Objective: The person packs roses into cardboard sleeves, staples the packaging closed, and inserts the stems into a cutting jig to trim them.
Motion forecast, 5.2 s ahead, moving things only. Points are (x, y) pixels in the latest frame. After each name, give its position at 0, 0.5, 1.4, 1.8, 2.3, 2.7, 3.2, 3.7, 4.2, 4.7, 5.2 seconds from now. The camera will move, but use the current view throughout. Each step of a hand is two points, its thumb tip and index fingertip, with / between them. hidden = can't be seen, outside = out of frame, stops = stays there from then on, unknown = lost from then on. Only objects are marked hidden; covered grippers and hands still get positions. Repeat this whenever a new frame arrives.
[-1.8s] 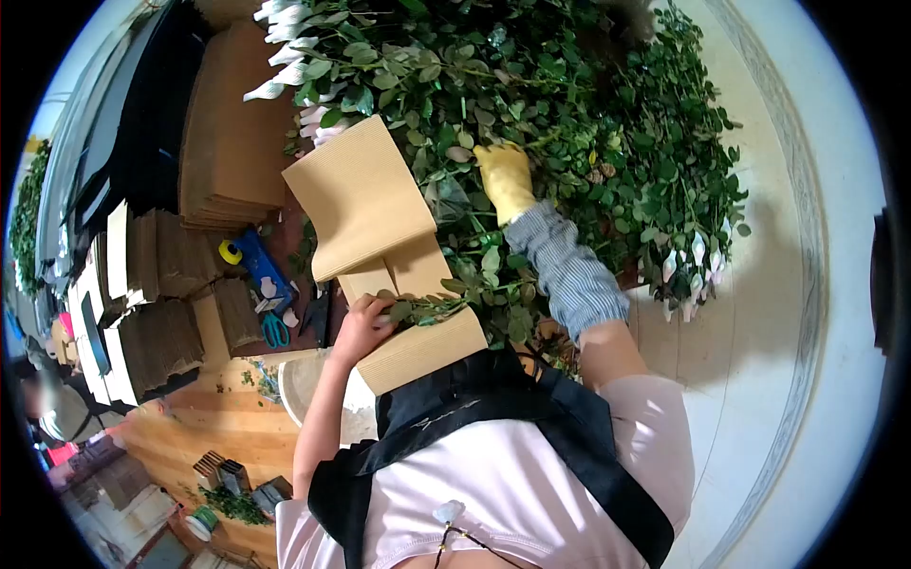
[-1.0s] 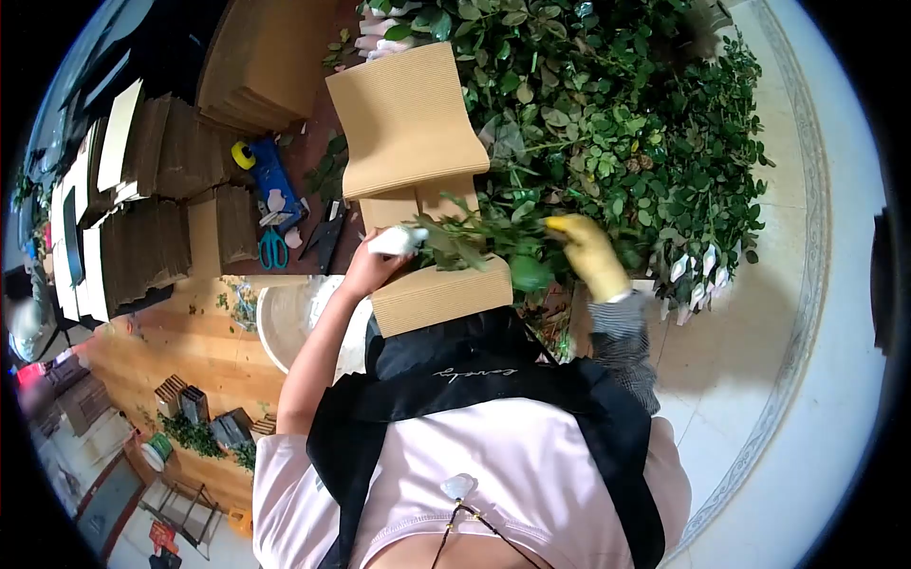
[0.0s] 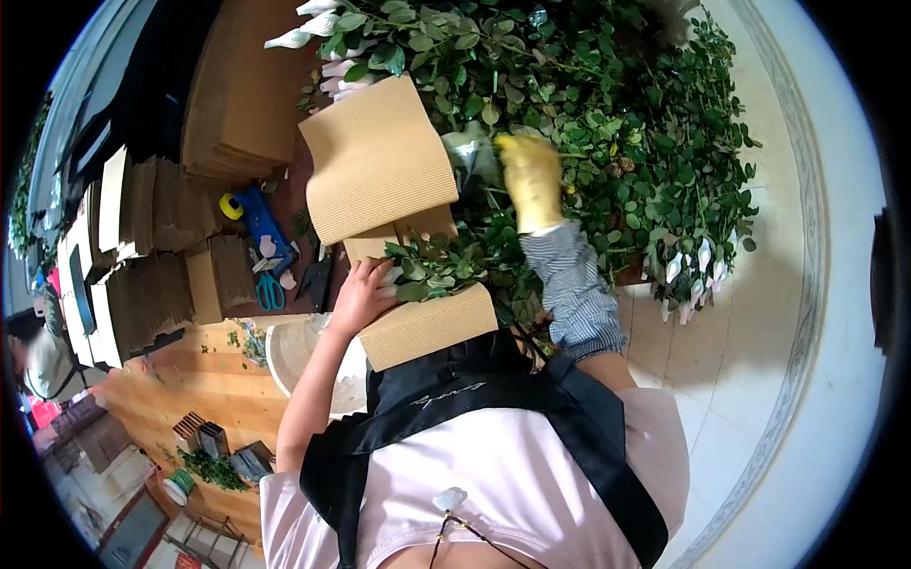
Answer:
long-stemmed rose: (491, 148) (473, 220) (434, 254) (428, 273) (453, 269) (439, 282) hidden hidden hidden hidden hidden
long-stemmed rose: hidden hidden hidden hidden hidden (441, 203) (447, 264) (446, 262) (446, 262) hidden hidden
left hand: (391, 297)/(390, 261) (393, 298)/(386, 260) (385, 277)/(377, 255) (403, 292)/(394, 272) (397, 295)/(390, 272) (380, 268)/(379, 243) (382, 266)/(385, 250) (387, 288)/(390, 266) (391, 284)/(384, 251) stops
right hand: (510, 151)/(501, 145) (571, 233)/(558, 216) (470, 253)/(461, 210) (427, 257)/(426, 237) (625, 184)/(600, 168) (519, 211)/(516, 192) (517, 272)/(502, 266) (497, 271)/(495, 256) (504, 273)/(501, 256) (394, 242)/(393, 203) (455, 45)/(460, 21)

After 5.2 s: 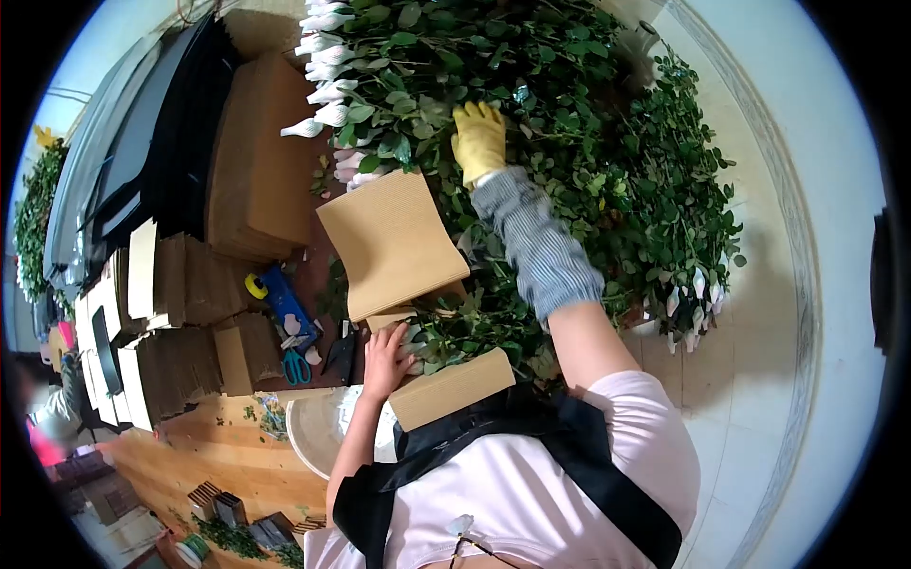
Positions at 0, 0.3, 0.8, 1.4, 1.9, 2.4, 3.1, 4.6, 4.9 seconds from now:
long-stemmed rose: (410, 117) (424, 130) (459, 310) (457, 309) (457, 309) (457, 309) (457, 309) hidden hidden
left hand: (411, 358)/(406, 324) (411, 357)/(403, 324) (411, 361)/(402, 325) (412, 357)/(406, 322) (410, 360)/(404, 326) (412, 362)/(404, 324) (411, 359)/(401, 325) (339, 368)/(341, 373) (385, 356)/(386, 360)
right hand: (453, 130)/(455, 107) (497, 171)/(478, 146) (505, 322)/(494, 304) (500, 316)/(492, 297) (504, 56)/(510, 34) (495, 52)/(496, 32) (590, 167)/(582, 147) (434, 357)/(434, 350) (435, 344)/(437, 334)

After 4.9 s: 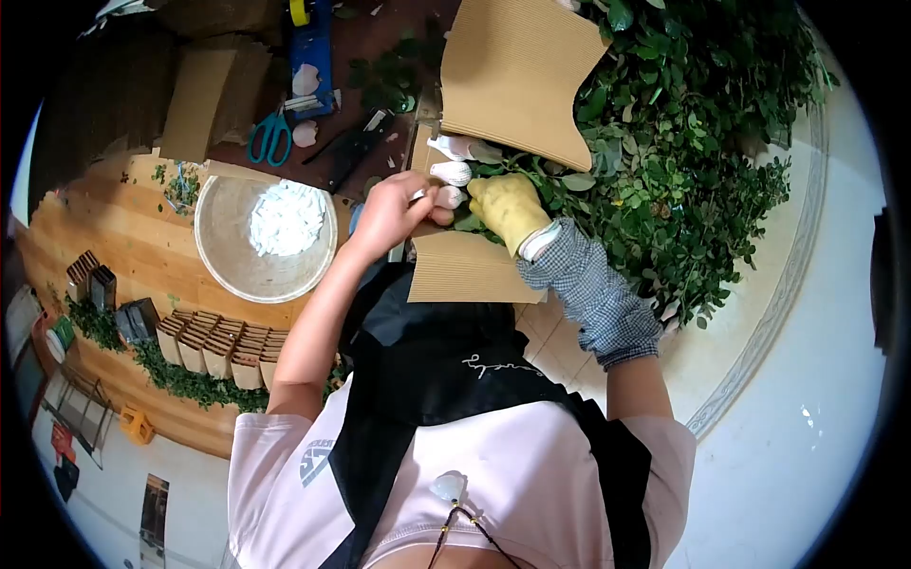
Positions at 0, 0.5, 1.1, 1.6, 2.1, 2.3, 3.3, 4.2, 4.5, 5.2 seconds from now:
white mesh bud sleeve: (444, 196) (415, 177) hidden hidden hidden hidden hidden hidden hidden hidden
white mesh bud sleeve: (453, 172) (453, 172) (457, 172) (400, 185) hidden hidden hidden hidden hidden hidden
white mesh bud sleeve: (450, 147) (450, 147) (450, 147) (450, 147) (461, 152) (384, 194) hidden hidden hidden hidden
white mesh bud sleeve: hidden hidden hidden hidden hidden (450, 145) (402, 176) hidden hidden hidden
left hand: (428, 190)/(421, 194) (398, 182)/(392, 189) (451, 181)/(433, 178) (387, 157)/(381, 162) (450, 160)/(443, 165) (374, 142)/(378, 157) (384, 162)/(378, 167) (363, 205)/(348, 185) (442, 204)/(439, 185) (417, 183)/(418, 175)
right hand: (474, 205)/(480, 195) (471, 208)/(482, 203) (474, 188)/(486, 177) (489, 185)/(499, 185) (489, 169)/(498, 175) (488, 173)/(509, 179) (486, 170)/(510, 174) (487, 201)/(490, 176) (463, 187)/(478, 177) (464, 210)/(476, 177)

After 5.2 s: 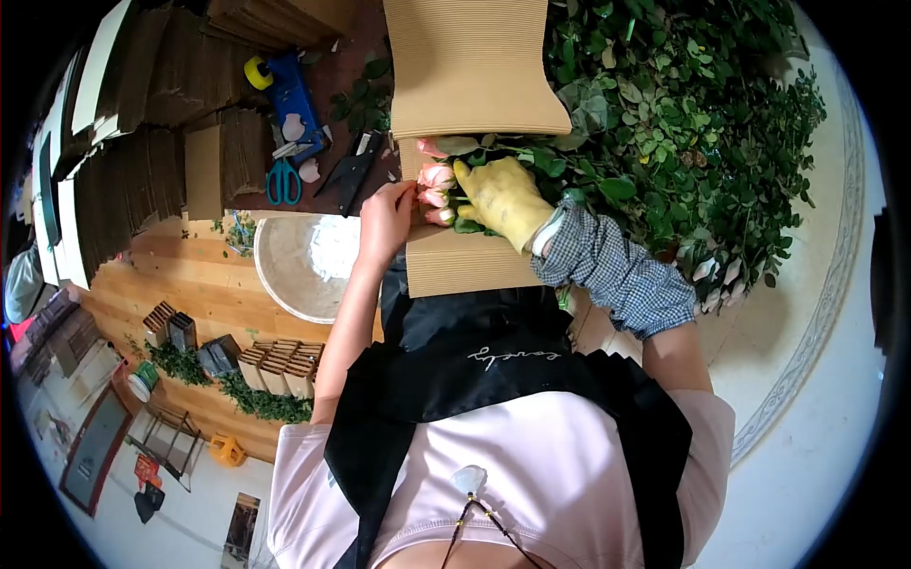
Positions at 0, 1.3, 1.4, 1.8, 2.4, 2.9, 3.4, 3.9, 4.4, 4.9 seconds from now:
left hand: (409, 191)/(411, 182) (419, 198)/(416, 188) (419, 196)/(418, 186) (439, 220)/(437, 201) (436, 223)/(433, 205) (438, 167)/(420, 141) (439, 171)/(424, 148) (436, 173)/(422, 152) (438, 207)/(434, 192) (459, 209)/(441, 185)
right hand: (462, 205)/(468, 170) (455, 207)/(466, 198) (456, 211)/(468, 200) (455, 209)/(461, 202) (462, 176)/(472, 157) (456, 180)/(469, 162) (463, 175)/(460, 153) (459, 168)/(451, 152) (460, 172)/(453, 158) (536, 97)/(546, 65)

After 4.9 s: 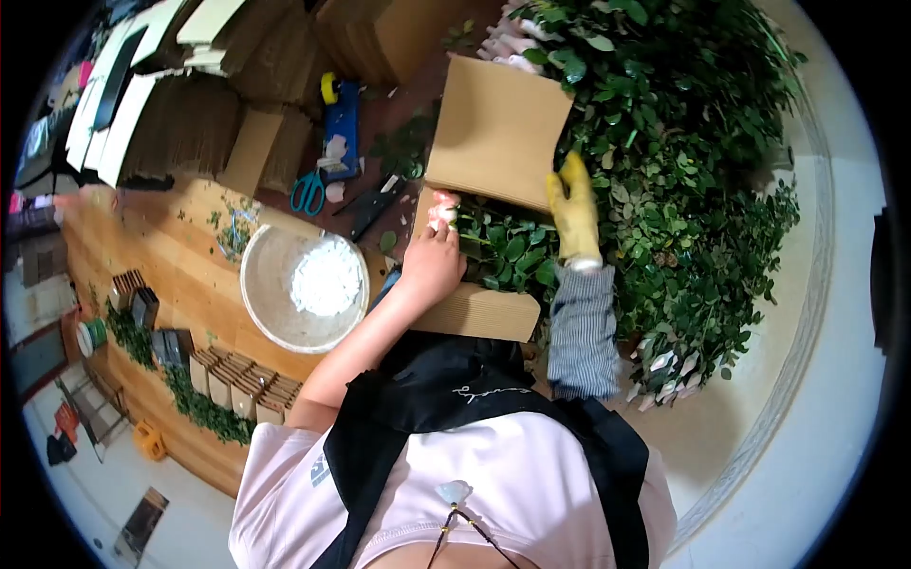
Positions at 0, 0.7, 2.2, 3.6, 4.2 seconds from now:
corrugated cardboard sheet: (498, 135) (480, 286) (452, 280) (467, 266) (472, 263)
long-stemmed rose: hidden hidden hidden (563, 151) (593, 148)
left hand: (458, 259)/(447, 236) (399, 253)/(405, 235) (472, 318)/(483, 312) (465, 269)/(457, 256) (465, 266)/(454, 264)
right hand: (544, 179)/(557, 156) (469, 249)/(459, 207) (445, 264)/(451, 207) (591, 187)/(592, 179) (627, 181)/(627, 166)

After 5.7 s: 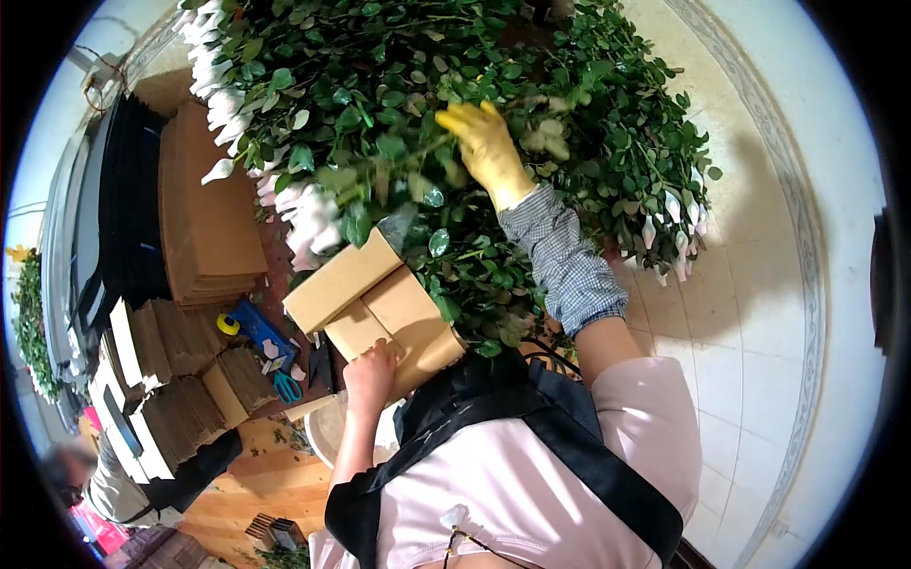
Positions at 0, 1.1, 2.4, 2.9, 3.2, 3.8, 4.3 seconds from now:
corrugated cardboard sheet: (403, 334) (403, 335) (407, 332) (414, 373) stops
long-stemmed rose: hidden (346, 112) (384, 147) (422, 328) (426, 327) (424, 343) (424, 343)
long-stemmed rose: hidden hidden hidden (398, 209) (398, 209) (411, 307) (420, 308)
left hand: (392, 352)/(382, 353) (392, 352)/(382, 351) (392, 353)/(383, 354) (362, 349)/(375, 342) (388, 365)/(380, 345) stops
right hand: (459, 144)/(439, 119) (428, 90)/(416, 74) (478, 138)/(456, 125) (498, 299)/(473, 276) (458, 233)/(450, 206) (465, 294)/(454, 289) (460, 257)/(449, 232)

